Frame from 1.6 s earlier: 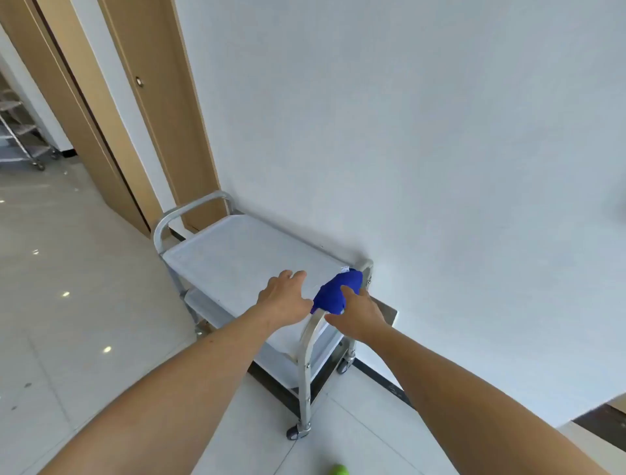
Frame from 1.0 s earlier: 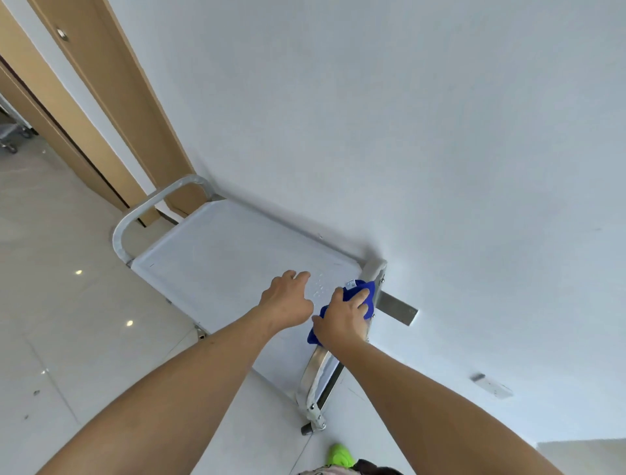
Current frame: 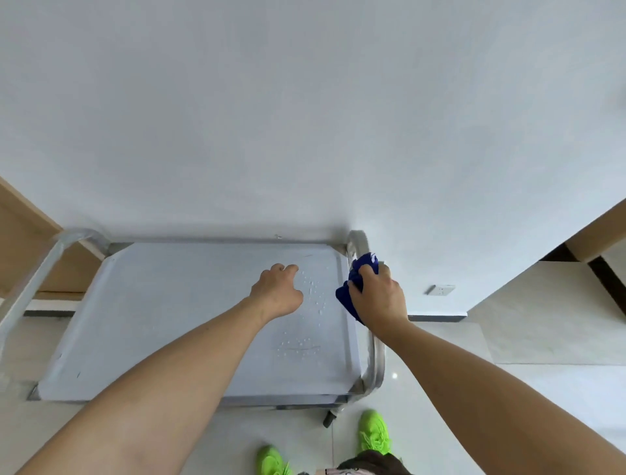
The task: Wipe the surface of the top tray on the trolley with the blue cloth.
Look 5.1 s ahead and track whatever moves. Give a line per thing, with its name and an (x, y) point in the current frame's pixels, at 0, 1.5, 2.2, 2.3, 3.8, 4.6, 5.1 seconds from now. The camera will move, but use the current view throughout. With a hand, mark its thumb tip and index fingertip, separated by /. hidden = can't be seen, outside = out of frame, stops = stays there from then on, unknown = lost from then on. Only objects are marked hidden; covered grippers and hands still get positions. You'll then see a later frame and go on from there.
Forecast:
blue cloth: (358, 286) (307, 362) (309, 346) (309, 343) (314, 282) (259, 358) (256, 336)
left hand: (292, 292)/(293, 267) (254, 360)/(263, 333) (281, 317)/(284, 286) (284, 307)/(284, 280) (264, 305)/(277, 282) (253, 307)/(272, 288) (219, 300)/(222, 281)
right hand: (356, 279)/(365, 281) (294, 379)/(303, 354) (285, 361)/(300, 337) (285, 359)/(301, 335) (293, 283)/(313, 274) (231, 364)/(259, 348) (230, 348)/(255, 326)

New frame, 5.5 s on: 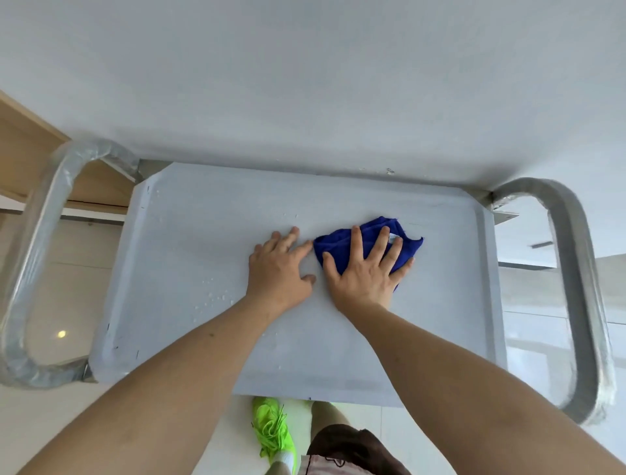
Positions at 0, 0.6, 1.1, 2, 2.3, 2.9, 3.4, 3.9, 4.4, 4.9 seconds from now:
blue cloth: (368, 248) (365, 201) (364, 266) (277, 345) (278, 297) (280, 199) (265, 210) (240, 310) (176, 372) (165, 262)
left hand: (314, 275)/(309, 237) (314, 277)/(308, 236) (279, 285)/(308, 238) (278, 283)/(281, 236) (215, 264)/(214, 224) (212, 272)/(212, 230) (213, 270)/(212, 227) (152, 311)/(161, 272) (128, 331)/(128, 311) (116, 296)/(108, 276)
right hand: (328, 254)/(359, 229) (329, 200)/(362, 182) (327, 265)/(360, 247) (233, 343)/(277, 319) (235, 293)/(278, 269) (242, 197)/(280, 178) (227, 216)/(260, 190) (195, 319)/(234, 284) (121, 393)/(156, 346) (127, 281)/(149, 243)

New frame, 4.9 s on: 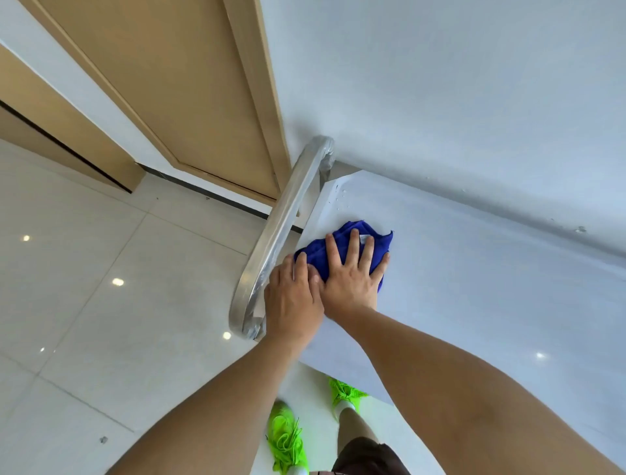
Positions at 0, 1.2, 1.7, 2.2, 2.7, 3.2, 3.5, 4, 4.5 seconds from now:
blue cloth: (346, 255) (408, 216) (544, 265) outside outside (575, 346) (491, 309) (348, 260) (314, 302)
left hand: (311, 273)/(302, 253) (378, 292)/(380, 262) (534, 346)/(516, 314) (561, 371)/(553, 337) (569, 375)/(558, 331) (488, 339)/(490, 315) (413, 335)/(413, 308) (315, 363)/(314, 330) (274, 381)/(287, 351)
right hand: (314, 262)/(333, 233) (381, 222)/(399, 200) (515, 266)/(532, 245) (613, 301)/outside (617, 341)/outside (534, 330)/(567, 318) (455, 301)/(485, 284) (314, 264)/(339, 238) (278, 314)/(304, 281)

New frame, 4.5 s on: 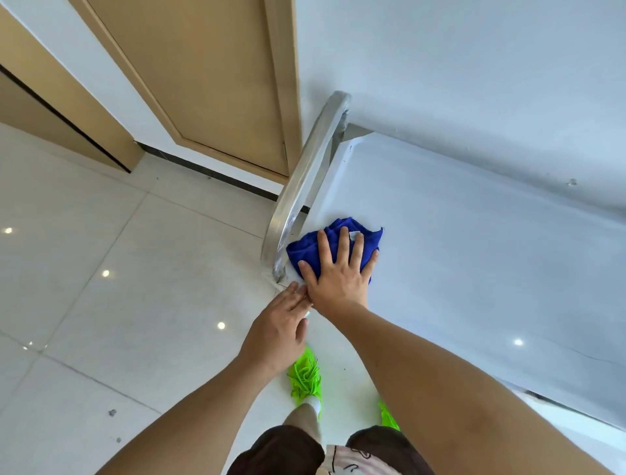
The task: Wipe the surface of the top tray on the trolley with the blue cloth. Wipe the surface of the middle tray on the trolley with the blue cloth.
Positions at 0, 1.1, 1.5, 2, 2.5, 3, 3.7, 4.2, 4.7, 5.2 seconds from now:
blue cloth: (335, 249) (587, 357) outside (581, 384) (403, 324) (281, 314) (328, 333) (342, 292) (339, 288) (348, 262)
left hand: (302, 318)/(313, 292) (490, 385)/(493, 353) (516, 404)/(522, 364) (464, 382)/(467, 353) (312, 360)/(313, 327) (218, 379)/(219, 350) (275, 364)/(279, 346) (319, 275)/(324, 265) (321, 264)/(320, 251) (326, 271)/(327, 259)
right hand: (303, 259)/(325, 231) (560, 353)/(580, 331) (609, 395)/outside (553, 367)/(588, 378) (386, 312)/(429, 324) (271, 319)/(303, 287) (331, 343)/(332, 310) (315, 295)/(322, 272) (315, 288)/(321, 262) (327, 259)/(335, 238)

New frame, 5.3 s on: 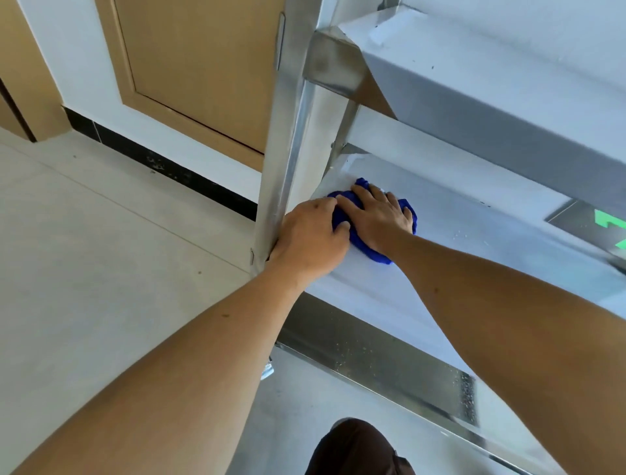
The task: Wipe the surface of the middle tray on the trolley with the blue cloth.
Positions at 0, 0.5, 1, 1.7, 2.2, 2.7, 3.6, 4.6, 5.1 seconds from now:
blue cloth: (373, 217) (368, 175) (375, 199) (408, 287) (470, 308) (461, 233) (477, 273) (609, 380) (582, 307)
left hand: (343, 219)/(339, 206) (361, 241)/(348, 217) (356, 238)/(350, 218) (351, 243)/(341, 233) (422, 257)/(418, 263) (436, 270)/(420, 251) (434, 270)/(417, 263) (559, 333)/(551, 326) (563, 340)/(553, 319)
right hand: (342, 198)/(352, 189) (351, 159)/(357, 156) (357, 178)/(367, 174) (376, 260)/(391, 251) (437, 275)/(447, 264) (441, 211)/(452, 212) (460, 249)/(469, 247) (576, 337)/(579, 327) (563, 278)/(570, 281)

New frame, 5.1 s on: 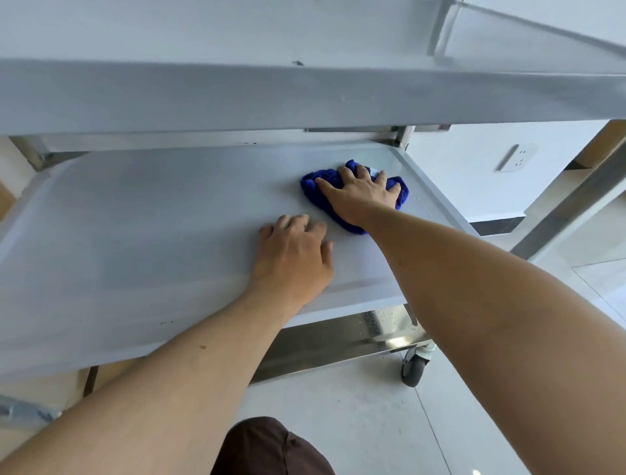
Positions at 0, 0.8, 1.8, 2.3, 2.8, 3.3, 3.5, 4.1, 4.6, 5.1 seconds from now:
blue cloth: (353, 194) (369, 167) (434, 255) (332, 271) (143, 310) (11, 336) (26, 309) (44, 235) (49, 232) (181, 244)
left hand: (325, 240)/(319, 225) (324, 237)/(326, 218) (322, 239)/(328, 225) (248, 224)/(251, 229) (14, 250)/(31, 255) outside outside outside outside (72, 284)/(84, 283)
right hand: (321, 180)/(340, 176) (341, 156)/(356, 151) (400, 237)/(419, 220) (285, 259)/(315, 233) (55, 335)/(127, 269) outside outside outside/(16, 210) outside/(30, 205) (122, 242)/(163, 214)

